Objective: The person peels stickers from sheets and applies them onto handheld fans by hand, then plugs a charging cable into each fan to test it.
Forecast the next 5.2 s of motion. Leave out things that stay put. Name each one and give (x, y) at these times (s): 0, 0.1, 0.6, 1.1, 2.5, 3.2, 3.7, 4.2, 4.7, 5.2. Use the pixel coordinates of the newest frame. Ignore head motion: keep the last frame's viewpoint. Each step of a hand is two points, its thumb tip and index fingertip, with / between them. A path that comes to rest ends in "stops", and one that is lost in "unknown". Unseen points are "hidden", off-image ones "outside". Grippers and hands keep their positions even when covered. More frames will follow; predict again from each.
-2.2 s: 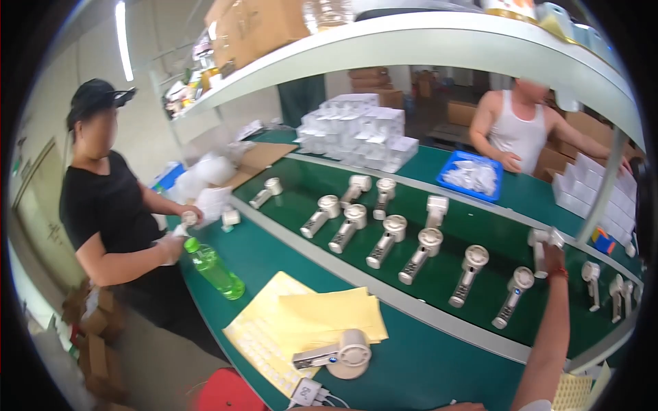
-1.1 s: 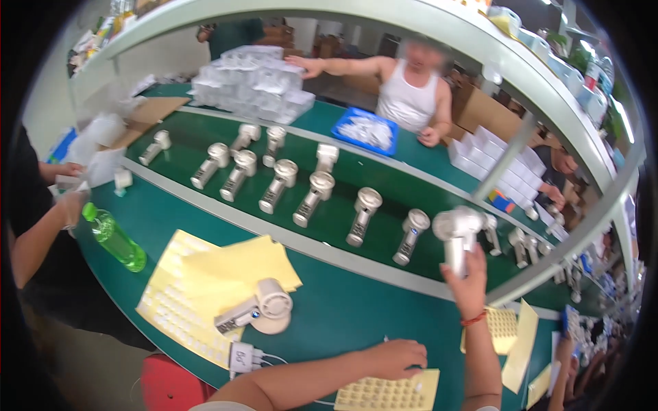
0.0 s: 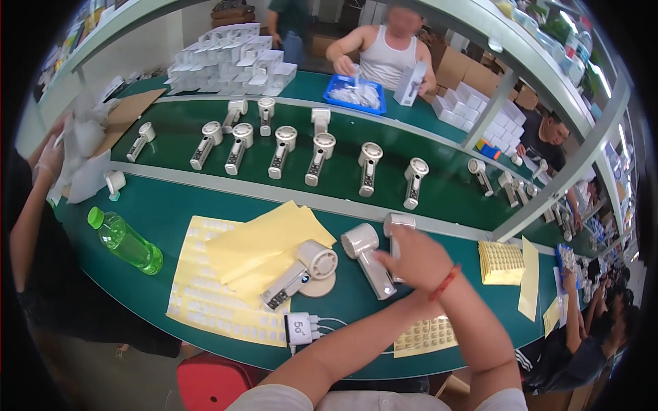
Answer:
white handheld fan: (367, 257) (367, 257) (367, 257) (367, 257) (367, 257) (367, 257) (367, 257) (367, 257) (368, 238) (380, 245)
white handheld fan: (399, 234) (407, 245) stops
white handheld fan: (265, 115) (265, 115) (265, 115) (265, 115) (276, 95) (482, 231) (440, 238) (434, 250) stops
white handheld fan: (321, 120) (321, 120) (321, 120) (337, 107) (293, 101) (492, 229) (455, 250) (451, 250) (453, 243) (453, 245)
white handheld fan: (234, 113) (234, 113) (234, 113) (234, 113) (234, 113) (234, 113) (234, 113) (234, 113) (236, 166) (243, 229)
left hand: (454, 302)/(460, 293) (457, 303)/(467, 290) (445, 274)/(452, 258) (444, 281)/(449, 265) (447, 289)/(450, 276) (453, 280)/(457, 276) (445, 264)/(427, 237) (428, 288)/(428, 255) (381, 294)/(402, 268) (255, 259)/(247, 222)
right hand: (374, 254)/(389, 228) (372, 202)/(381, 182) (308, 126)/(322, 132) (317, 119)/(321, 118) (299, 88)/(301, 95) (502, 262)/(488, 252) (444, 284)/(445, 273) (439, 297)/(444, 268) (433, 293)/(431, 270) (446, 275)/(445, 261)

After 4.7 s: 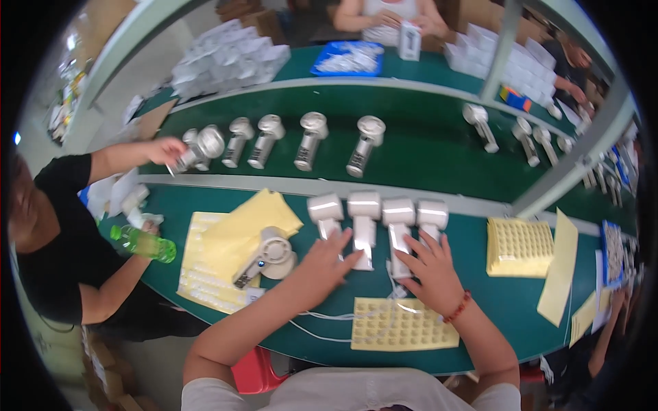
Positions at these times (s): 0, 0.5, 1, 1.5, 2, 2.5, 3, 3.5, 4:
white handheld fan: (327, 218) (339, 225) stops
white handheld fan: (224, 159) (236, 215) (299, 212) (463, 235) stops
small label sticker: hidden hidden hidden hidden hidden hidden (442, 321) (456, 272) (438, 270)
left hand: (339, 277)/(359, 251) (231, 243)/(221, 212) (302, 254)/(272, 217) (354, 276)/(349, 241) (335, 268)/(351, 252) (430, 331)/(441, 303) stops
right hand: (405, 281)/(400, 254) (420, 261)/(417, 244) (360, 279)/(358, 240) (468, 234)/(462, 235) (468, 242)/(475, 243) (450, 320)/(456, 310) (445, 321)/(449, 316) (458, 270)/(462, 266) (442, 265)/(446, 262)

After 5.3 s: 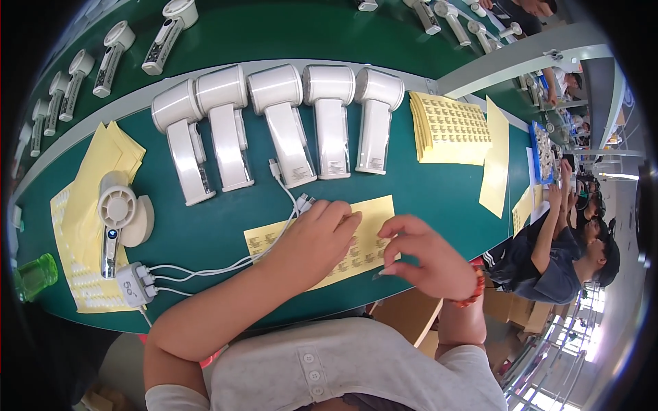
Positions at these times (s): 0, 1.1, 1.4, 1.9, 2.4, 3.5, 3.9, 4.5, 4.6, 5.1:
small label sticker: (377, 274) (285, 170) (245, 173) (243, 176) hidden hidden hidden hidden hidden hidden
small label sticker: hidden hidden hidden hidden (379, 239) (345, 221) (273, 214) (178, 203) (177, 202) (174, 211)
left hand: (348, 245)/(358, 219) (347, 246)/(357, 223) (346, 246)/(355, 222) (355, 238)/(370, 214) (342, 241)/(353, 218) (332, 245)/(343, 220) (354, 259)/(366, 228) (351, 247)/(363, 228) (348, 244)/(362, 227) (346, 246)/(353, 228)
right hand: (391, 262)/(392, 255) (295, 165)/(297, 157) (255, 166)/(257, 159) (259, 171)/(255, 163) (384, 237)/(389, 231) (343, 222)/(353, 216) (173, 194)/(184, 181) (191, 189)/(193, 184) (190, 189)/(193, 184) (264, 222)/(255, 213)

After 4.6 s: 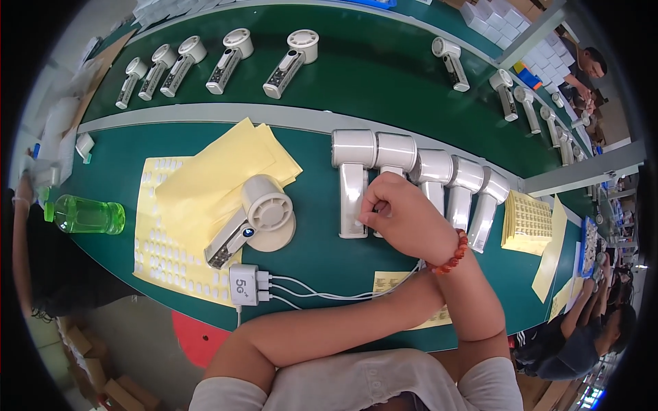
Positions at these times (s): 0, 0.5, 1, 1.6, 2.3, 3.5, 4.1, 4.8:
white handheld fan: (353, 181) (353, 181) (353, 181) (353, 181) (356, 177) (356, 171) (329, 172) (428, 244)
white handheld fan: (488, 206) (488, 206) (488, 206) (488, 206) (483, 208) (480, 205) (501, 207) (474, 252)
left hand: (450, 293)/(461, 283) (446, 295)/(453, 283) (431, 300)/(446, 287) (385, 250)/(385, 222) (355, 210)/(332, 167) (376, 237)/(394, 210) (352, 198)/(328, 180) (442, 263)/(429, 232)
right hand: (364, 217)/(370, 215) (427, 260)/(432, 252) (461, 310)/(466, 305) (479, 256)/(494, 238) (468, 228)/(487, 208) (468, 227)/(488, 205) (504, 222)/(487, 204) (459, 288)/(464, 244)

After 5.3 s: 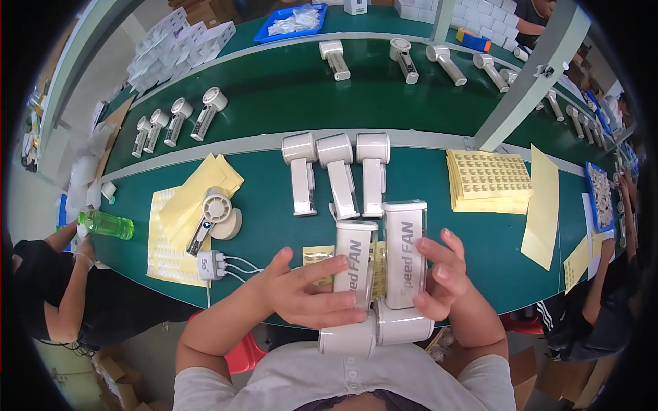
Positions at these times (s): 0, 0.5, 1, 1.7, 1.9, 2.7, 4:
white handheld fan: (351, 286) (318, 229) (318, 243) (264, 178) (272, 176) (278, 193) (278, 193)
white handheld fan: (300, 172) (300, 172) (300, 172) (300, 172) (300, 172) (298, 171) (325, 303)
white handheld fan: (373, 171) (373, 171) (373, 171) (373, 171) (373, 171) (369, 174) (388, 312)
white handheld fan: (404, 273) (379, 224) (384, 238) (421, 179) (421, 178) (433, 184) (433, 184)
left hand: (342, 294)/(362, 307) (319, 242)/(316, 232) (335, 270)/(313, 243) (267, 186)/(259, 177) (271, 178)/(260, 172) (299, 170)/(295, 140) (308, 329)/(314, 374)
right hand: (402, 287)/(406, 305) (379, 241)/(383, 215) (398, 244)/(356, 244) (433, 182)/(428, 178) (420, 188)/(432, 180) (380, 173)/(378, 141) (382, 345)/(379, 383)

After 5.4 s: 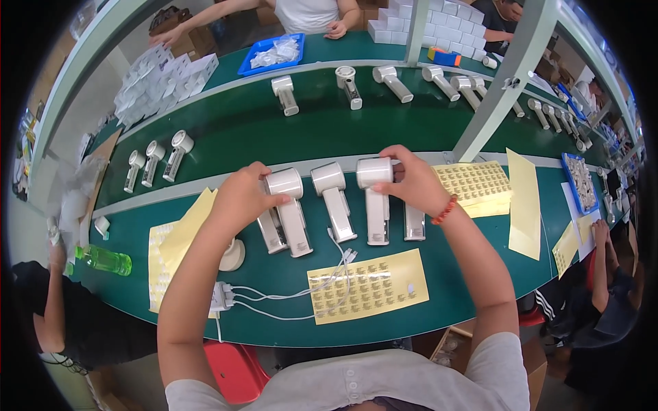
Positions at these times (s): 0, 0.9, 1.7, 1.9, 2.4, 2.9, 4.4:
white handheld fan: (334, 198) (334, 198) (326, 200) (323, 202) (330, 166) (335, 295) (334, 202)
left hand: (285, 200)/(265, 175) (291, 201)/(278, 180) (311, 189)/(303, 158) (318, 190)/(312, 165) (325, 186)/(325, 142) (332, 332)/(348, 348) (295, 277)/(300, 255)
right hand: (377, 188)/(384, 159) (370, 229)/(385, 185) (359, 226)/(381, 187) (360, 226)/(380, 188) (360, 228)/(382, 190) (344, 268)/(327, 252) (346, 232)/(359, 221)

